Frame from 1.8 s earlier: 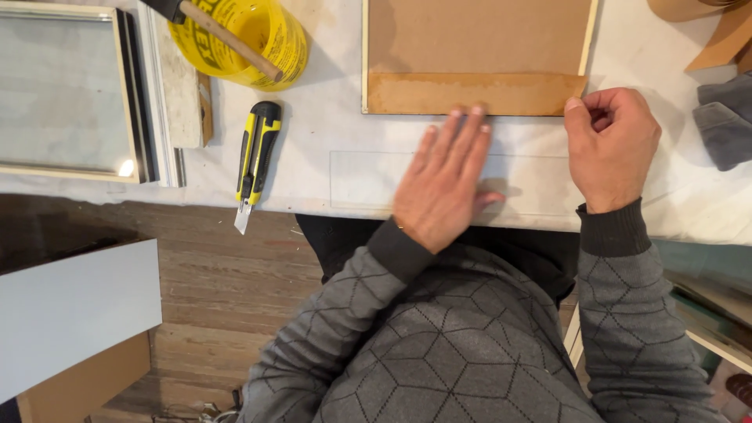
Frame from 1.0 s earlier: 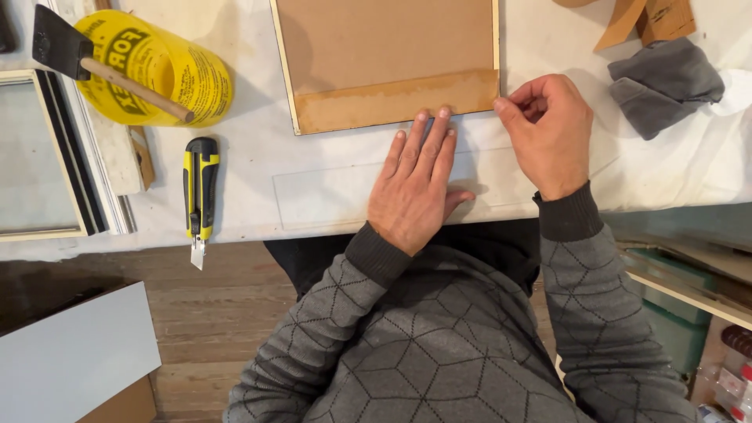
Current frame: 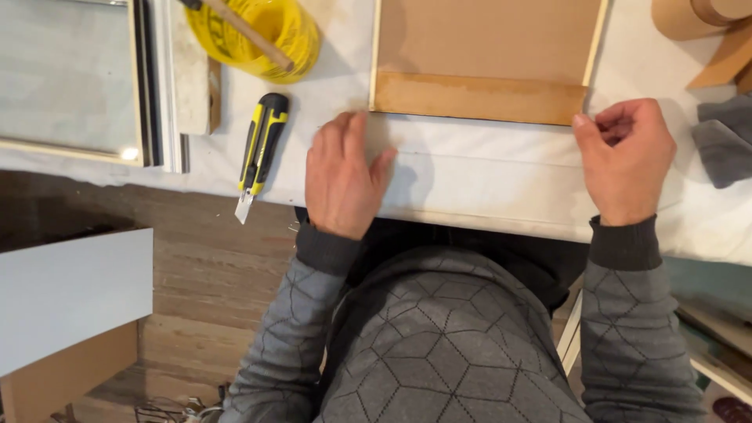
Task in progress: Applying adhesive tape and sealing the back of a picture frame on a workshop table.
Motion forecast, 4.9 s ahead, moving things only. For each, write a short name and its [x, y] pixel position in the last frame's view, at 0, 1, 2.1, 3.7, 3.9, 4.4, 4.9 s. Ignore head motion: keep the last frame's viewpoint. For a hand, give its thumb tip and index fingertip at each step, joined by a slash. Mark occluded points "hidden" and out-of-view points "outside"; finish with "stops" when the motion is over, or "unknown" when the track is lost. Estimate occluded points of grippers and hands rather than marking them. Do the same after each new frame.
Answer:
picture frame with brown backing: [486, 53] [486, 53] [486, 53] [466, 9] [478, 7] stops
gray cloth: [726, 139] [726, 139] [726, 139] hidden outside [487, 74] [482, 63]
left hand: [400, 154]/[365, 110] [386, 105]/[363, 129] [338, 83]/[334, 113] [387, 109]/[392, 127] [409, 99]/[400, 113] [401, 67]/[398, 92] [403, 67]/[397, 91]
right hand: [582, 122]/[605, 126] [580, 123]/[601, 130] [629, 120]/[652, 125] unknown

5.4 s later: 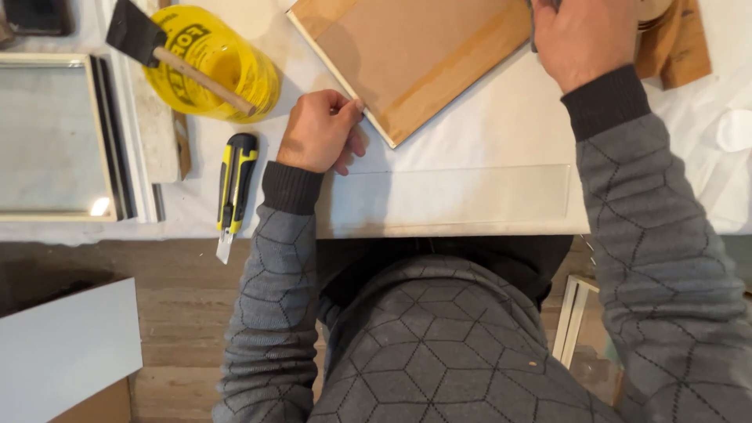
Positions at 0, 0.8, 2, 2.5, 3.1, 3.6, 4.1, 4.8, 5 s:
gray cloth: [411, 96] [357, 126] [464, 72] outside [414, 110] [504, 60] [566, 1] [383, 117] [444, 115]
left hand: [359, 101]/[358, 125] [355, 103]/[355, 123] [383, 119]/[357, 125] [382, 115]/[359, 124] [378, 122]/[362, 124] [371, 128]/[355, 127] [376, 126]/[357, 126] [371, 127]/[356, 127] [367, 131]/[354, 132]

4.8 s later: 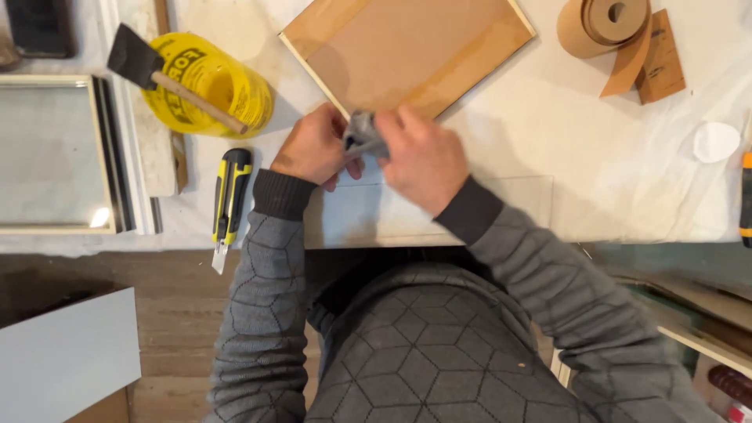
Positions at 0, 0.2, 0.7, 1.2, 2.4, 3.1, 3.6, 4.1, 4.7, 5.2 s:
picture frame with brown backing: [407, 42] [407, 42] [407, 42] [402, 60] [400, 54] [411, 65] stops
gray cloth: [365, 134] [418, 126] [632, 128] [626, 137] stops
roll of brown paper tape: [603, 24] [603, 24] [603, 24] [603, 24] [603, 24] [603, 24] [590, 41] [550, 55] [443, 101] [514, 81]
left hand: [363, 142]/[349, 141] [360, 146]/[348, 146] [355, 89]/[337, 93] [343, 47]/[295, 9] [385, 120]/[338, 77] [327, 171]/[290, 138] [337, 197]/[300, 160] [343, 189]/[310, 153] [360, 145]/[294, 80] [340, 130]/[330, 107]
right hand: [397, 148]/[393, 119] [424, 147]/[439, 95] [587, 144]/[641, 108] [508, 55]/[532, 63] [486, 7]/[490, 32] [718, 93]/[736, 78] [617, 17]/[649, 13] [551, 56]/[590, 15] [443, 104]/[466, 61] [512, 81]/[537, 40]

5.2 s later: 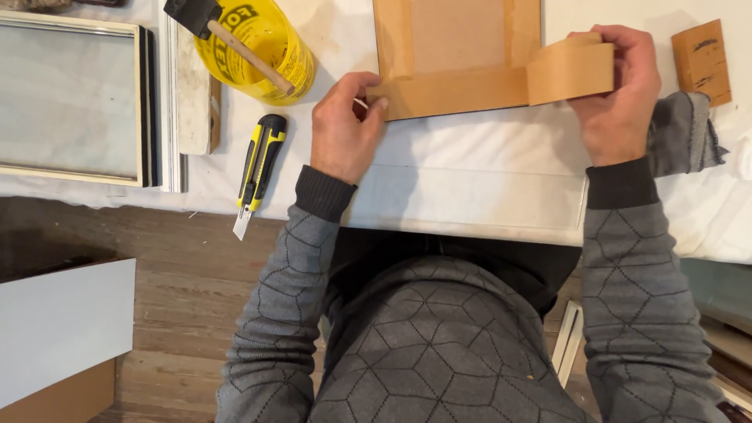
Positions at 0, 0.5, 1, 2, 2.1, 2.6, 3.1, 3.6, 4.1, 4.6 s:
roll of brown paper tape: [571, 69] [598, 66] [599, 68] [594, 70] [594, 69] [594, 78] [631, 71] [639, 77] stops
left hand: [379, 102]/[372, 77] [391, 109]/[374, 71] [389, 105]/[374, 72] [391, 112]/[377, 71] [391, 112]/[376, 72] [395, 111]/[393, 98] [392, 114]/[390, 97] [392, 113]/[389, 95] stops
right hand: [561, 75]/[595, 33] [587, 72]/[622, 38] [586, 70]/[619, 42] [585, 80]/[615, 45] [584, 79]/[615, 45] [590, 73]/[620, 40] [626, 77]/[662, 41] [652, 107]/[701, 57] [434, 157]/[469, 94] [492, 122]/[546, 70]

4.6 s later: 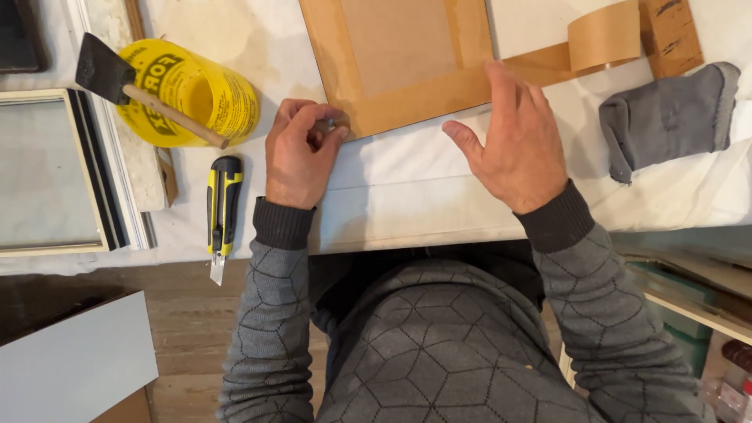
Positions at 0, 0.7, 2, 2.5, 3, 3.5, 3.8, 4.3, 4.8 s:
orange and black utility knife: hidden hidden outside outside outside outside outside outside [670, 319]
left hand: [342, 132]/[334, 114] [339, 133]/[334, 119] [592, 283]/[597, 234] [628, 245]/[653, 215] [644, 240]/[659, 228] [620, 219]/[634, 207] [591, 208]/[604, 188] [590, 213]/[613, 173] [575, 217]/[598, 187]
right hand: [445, 128]/[491, 65] [511, 102]/[518, 51] [626, 250]/[633, 247] [644, 245]/[670, 217] [662, 237]/[677, 231] outside outside outside/[740, 205] [599, 286]/[586, 250]

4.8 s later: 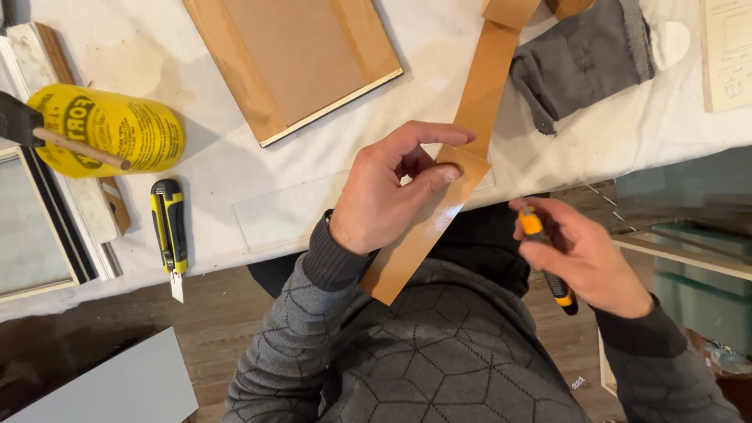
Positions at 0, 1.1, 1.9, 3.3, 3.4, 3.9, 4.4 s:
roll of brown paper tape: [510, 11] [510, 11] [510, 11] [510, 11] [510, 11] [466, 100] [429, 57]
orange and black utility knife: [546, 256] [591, 211] [575, 205] outside outside [726, 95] hidden
strip of brown paper tape: hidden hidden hidden [492, 193] [488, 193] [460, 204] [383, 230]
left hand: [451, 173]/[462, 138] [499, 185]/[514, 172] [491, 188]/[499, 175] [493, 202]/[508, 185] [487, 201]/[504, 184] [456, 213]/[472, 195] [397, 183]/[404, 164]
right hand: [533, 241]/[520, 207] [549, 224]/[562, 186] [550, 221]/[559, 184] [724, 75]/[750, 38] [667, 56]/[699, 11] [470, 111]/[475, 49] [439, 86]/[426, 28]

